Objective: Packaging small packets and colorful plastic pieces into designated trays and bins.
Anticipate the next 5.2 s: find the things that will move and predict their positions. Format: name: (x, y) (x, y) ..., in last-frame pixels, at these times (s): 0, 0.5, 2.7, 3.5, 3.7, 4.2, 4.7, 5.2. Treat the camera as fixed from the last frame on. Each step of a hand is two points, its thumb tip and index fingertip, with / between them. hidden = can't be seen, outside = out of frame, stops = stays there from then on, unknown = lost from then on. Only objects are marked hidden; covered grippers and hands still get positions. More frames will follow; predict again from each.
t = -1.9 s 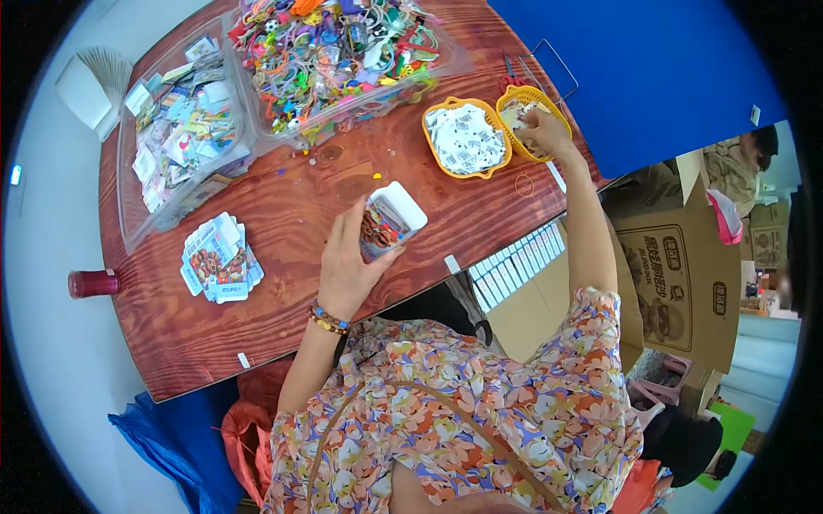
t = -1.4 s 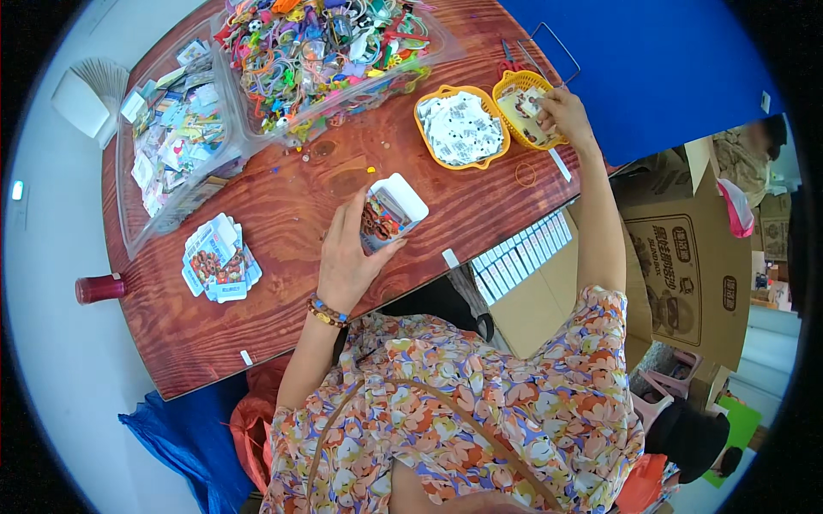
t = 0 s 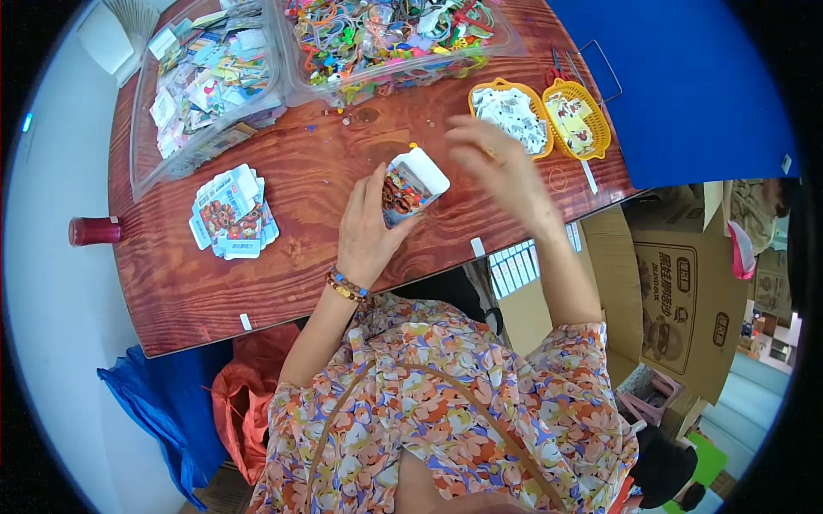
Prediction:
small blue cartoon-printed carton: (410, 188) (414, 190) (407, 196) (403, 189) (399, 184) (379, 185) (358, 192) (344, 187)
small white sachet: hidden hidden (541, 98) (407, 171) (423, 139) (394, 174) (359, 180) hidden
left hand: (414, 216)/(383, 164) (419, 221)/(387, 166) (417, 224)/(382, 172) (413, 215)/(378, 163) (406, 215)/(368, 165) (395, 211)/(351, 166) (381, 214)/(331, 171) (367, 209)/(313, 176)
right hand: (458, 156)/(450, 136) (517, 115)/(521, 113) (535, 100)/(537, 103) (413, 173)/(414, 174) (421, 149)/(417, 148) (405, 189)/(394, 159) (376, 206)/(365, 182) (364, 201)/(360, 179)

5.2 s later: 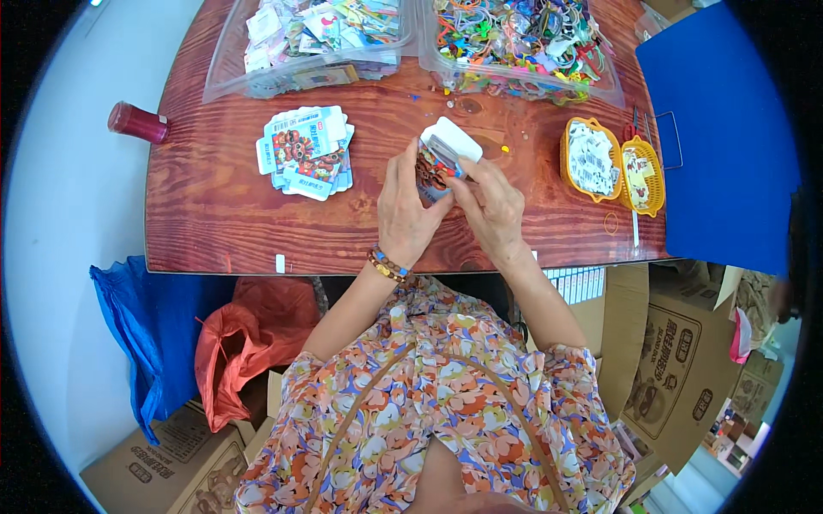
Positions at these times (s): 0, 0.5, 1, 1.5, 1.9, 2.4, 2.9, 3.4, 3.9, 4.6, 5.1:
small blue cartoon-printed carton: (441, 162) (441, 192) (430, 211) (431, 223) (430, 226) (435, 238) (432, 241) (430, 237) (427, 242) (423, 254) (421, 240)
left hand: (453, 190)/(415, 140) (417, 200)/(412, 162) (417, 213)/(413, 192) (418, 218)/(408, 194) (420, 219)/(404, 186) (425, 224)/(419, 195) (426, 223)/(428, 199) (417, 220)/(421, 202) (420, 226)/(423, 201) (422, 229)/(433, 207) (413, 220)/(416, 196)
right hand: (453, 182)/(460, 160) (466, 187)/(461, 168) (451, 201)/(443, 193) (449, 201)/(438, 194) (449, 207)/(436, 194) (466, 229)/(443, 209) (455, 236)/(442, 206) (451, 226)/(439, 201) (463, 222)/(449, 200) (469, 233)/(449, 224) (446, 236)/(436, 211)

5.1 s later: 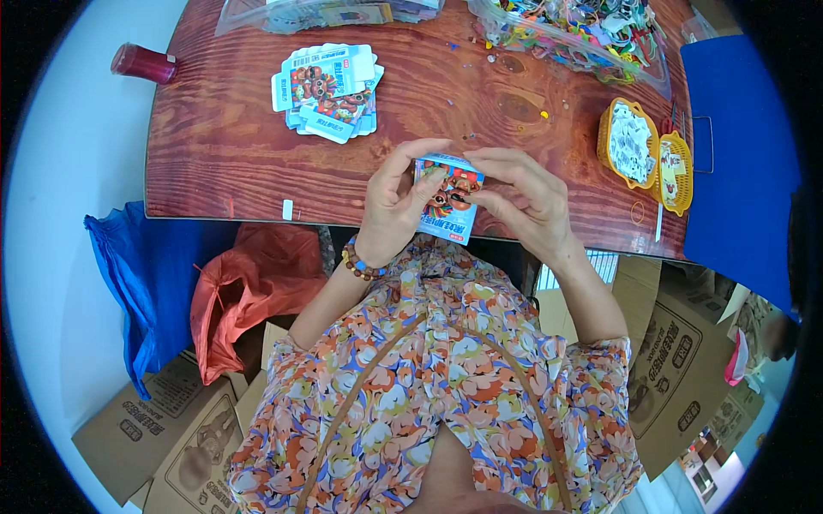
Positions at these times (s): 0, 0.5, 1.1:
small blue cartoon-printed carton: (449, 198) (424, 204) (354, 205)
left hand: (443, 174)/(449, 149) (419, 183)/(423, 157) (348, 190)/(344, 174)
right hand: (477, 197)/(470, 168) (454, 197)/(440, 180) (384, 195)/(363, 170)

